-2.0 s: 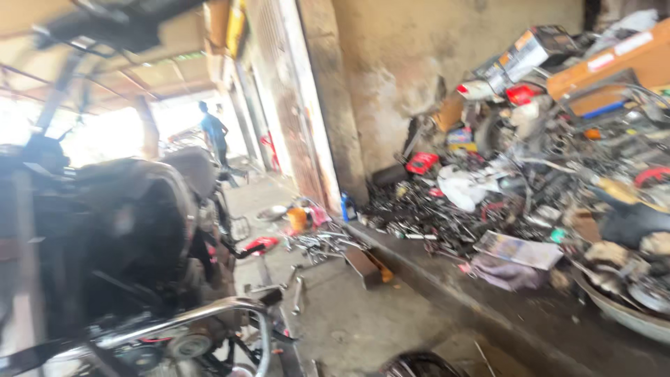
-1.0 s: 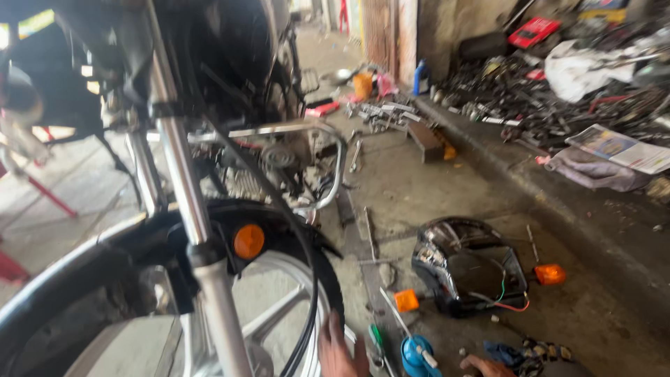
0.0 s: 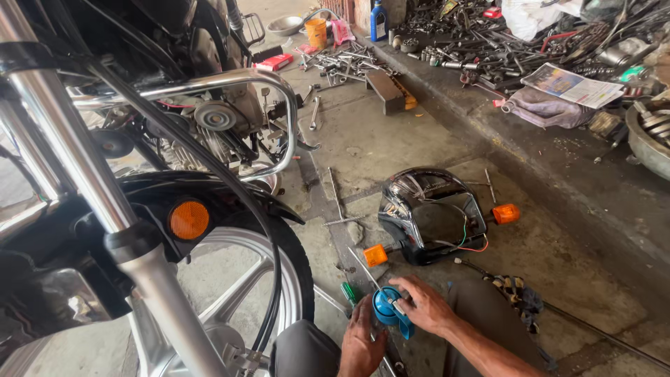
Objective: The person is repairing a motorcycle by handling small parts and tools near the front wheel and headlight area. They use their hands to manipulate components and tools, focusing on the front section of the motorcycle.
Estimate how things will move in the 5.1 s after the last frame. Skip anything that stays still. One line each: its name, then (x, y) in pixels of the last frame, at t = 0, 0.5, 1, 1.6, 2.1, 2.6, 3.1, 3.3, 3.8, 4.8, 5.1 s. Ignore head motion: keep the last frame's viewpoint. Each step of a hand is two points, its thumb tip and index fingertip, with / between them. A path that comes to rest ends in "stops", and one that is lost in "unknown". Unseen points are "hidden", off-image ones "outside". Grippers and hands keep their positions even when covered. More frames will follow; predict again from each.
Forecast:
black speedometer cable: (246, 197) (246, 197) (246, 197) (246, 197) (246, 197) (246, 197) (246, 197) (246, 197) (246, 197) (246, 197) (201, 158)
left hand: (383, 332)/(368, 298) (385, 339)/(385, 321) (383, 337)/(385, 324) (383, 339)/(384, 328) (383, 341)/(385, 328) (384, 343)/(386, 330) (384, 342)/(385, 330) (385, 344)/(385, 332) (385, 345)/(387, 332) (176, 156)/(193, 122) (138, 135)/(146, 117)
right hand: (401, 301)/(394, 282) (406, 303)/(399, 284) (406, 303)/(400, 289) (405, 303)/(400, 293) (405, 302)/(401, 294) (407, 303)/(403, 297) (406, 303)/(401, 298) (406, 304)/(402, 298) (407, 305)/(403, 299) (277, 246)/(274, 218) (195, 167)/(194, 134)

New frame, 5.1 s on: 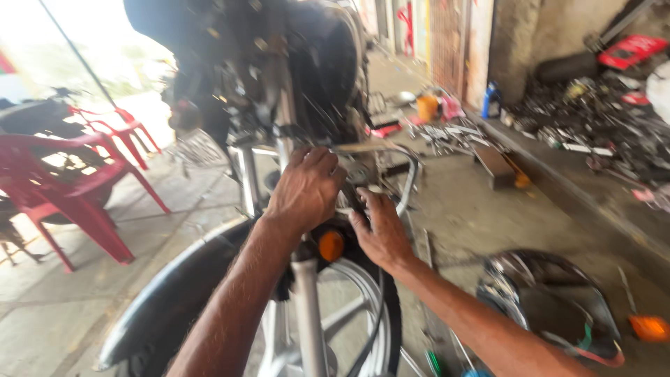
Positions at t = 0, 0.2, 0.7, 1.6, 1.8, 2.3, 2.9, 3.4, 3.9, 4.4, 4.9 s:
black speedometer cable: (358, 207) (354, 209) (359, 206) (348, 188) (343, 185) (358, 199) (359, 202) (361, 179) (368, 177) (363, 182) (360, 182)
left hand: (331, 186)/(339, 176) (330, 188)/(337, 169) (328, 188)/(342, 171) (310, 180)/(317, 170) (307, 178)/(285, 162) (324, 178)/(323, 166) (320, 178)/(320, 175) (318, 190)/(320, 177) (315, 190)/(311, 178) (320, 187)/(322, 165) (315, 167)/(321, 176)
right hand: (355, 213)/(360, 190) (349, 179)/(344, 193) (343, 176)/(344, 190) (331, 155)/(324, 156) (331, 161)/(326, 153) (326, 166)/(315, 157) (328, 164)/(318, 154) (342, 166)/(340, 151) (358, 167)/(354, 157) (351, 169)/(347, 162) (347, 168)/(343, 162)

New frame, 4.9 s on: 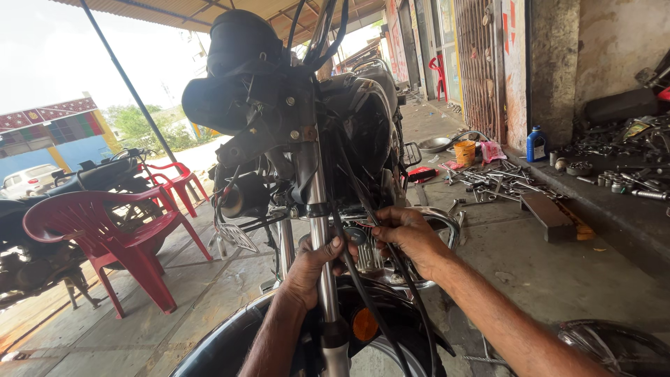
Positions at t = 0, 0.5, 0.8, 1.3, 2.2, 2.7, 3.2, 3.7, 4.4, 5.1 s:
black speedometer cable: (389, 243) (387, 245) (388, 244) (364, 203) (382, 241) (382, 241) (375, 218) (406, 269) (394, 250) (381, 269)
left hand: (342, 237)/(349, 243) (334, 232)/(350, 241) (334, 232)/(352, 241) (334, 229)/(352, 237) (331, 239)/(339, 239) (316, 240)/(331, 241) (332, 241)/(346, 220) (344, 237)/(349, 230) (343, 239)/(348, 227) (349, 242)/(344, 227)
right hand: (375, 232)/(371, 225) (375, 230)/(371, 225) (374, 231)/(369, 223) (352, 230)/(359, 214) (342, 237)/(332, 238) (326, 251)/(335, 243) (357, 256)/(356, 242) (418, 238)/(413, 236) (389, 248)/(382, 242) (368, 254)/(370, 247)

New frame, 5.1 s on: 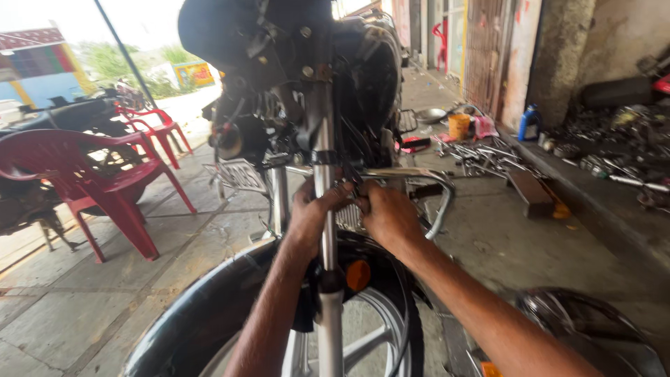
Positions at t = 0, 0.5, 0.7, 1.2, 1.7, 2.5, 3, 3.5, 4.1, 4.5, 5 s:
black speedometer cable: (373, 218) (381, 228) (386, 247) (379, 233) (379, 240) (380, 230) (371, 212) (372, 212) (374, 212) (388, 235) (388, 234)
left hand: (345, 187)/(340, 174) (342, 193)/(342, 173) (344, 196)/(340, 176) (330, 195)/(307, 183) (546, 346)/(510, 358) (396, 241)/(372, 223) (346, 189)/(352, 174) (347, 194)/(349, 178) (348, 197)/(352, 179) (344, 191)/(342, 176) (350, 191)/(354, 192)
right hand: (360, 204)/(363, 197) (366, 210)/(374, 202) (362, 205)/(367, 181) (369, 221)/(355, 168) (362, 219)/(355, 170) (360, 222)/(360, 174) (351, 192)/(357, 182) (358, 187)/(350, 203) (362, 188)/(353, 203) (387, 235)/(385, 242) (366, 248)/(382, 249)

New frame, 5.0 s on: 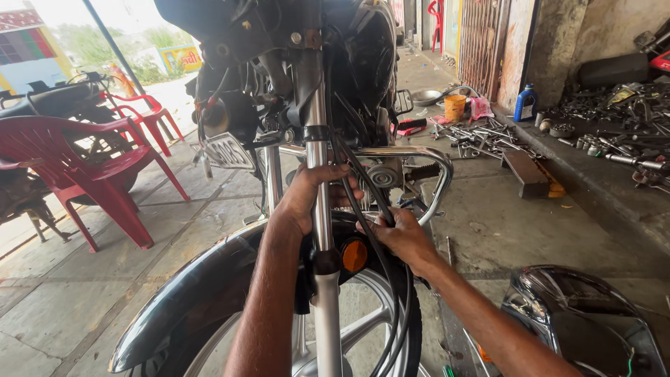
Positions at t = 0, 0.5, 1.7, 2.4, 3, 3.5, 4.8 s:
black speedometer cable: (385, 213) (386, 215) (386, 215) (385, 216) (386, 215) (375, 197) (352, 158)
right hand: (362, 227)/(379, 229) (364, 224)/(380, 234) (372, 216)/(374, 230) (365, 221)/(374, 232) (374, 216)/(374, 234) (365, 199)/(375, 179) (345, 166)/(349, 152)

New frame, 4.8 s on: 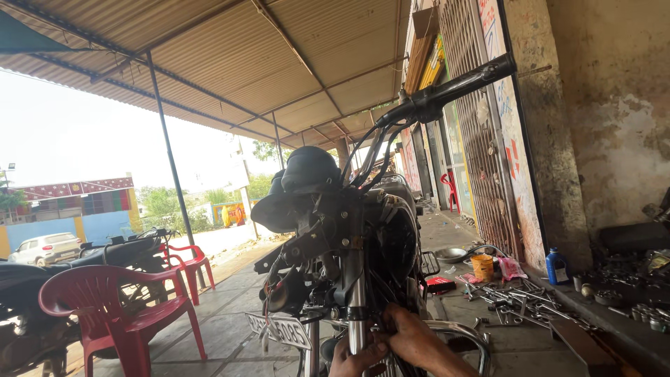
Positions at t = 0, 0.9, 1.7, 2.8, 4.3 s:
left hand: (379, 346)/(380, 330) (380, 343)/(378, 332) (343, 211)/(312, 206) (298, 234)/(310, 237) (290, 240)/(295, 229)
right hand: (383, 338)/(386, 323) (391, 344)/(382, 322) (378, 343)/(378, 308) (379, 342)/(382, 328) (379, 340)/(383, 332)

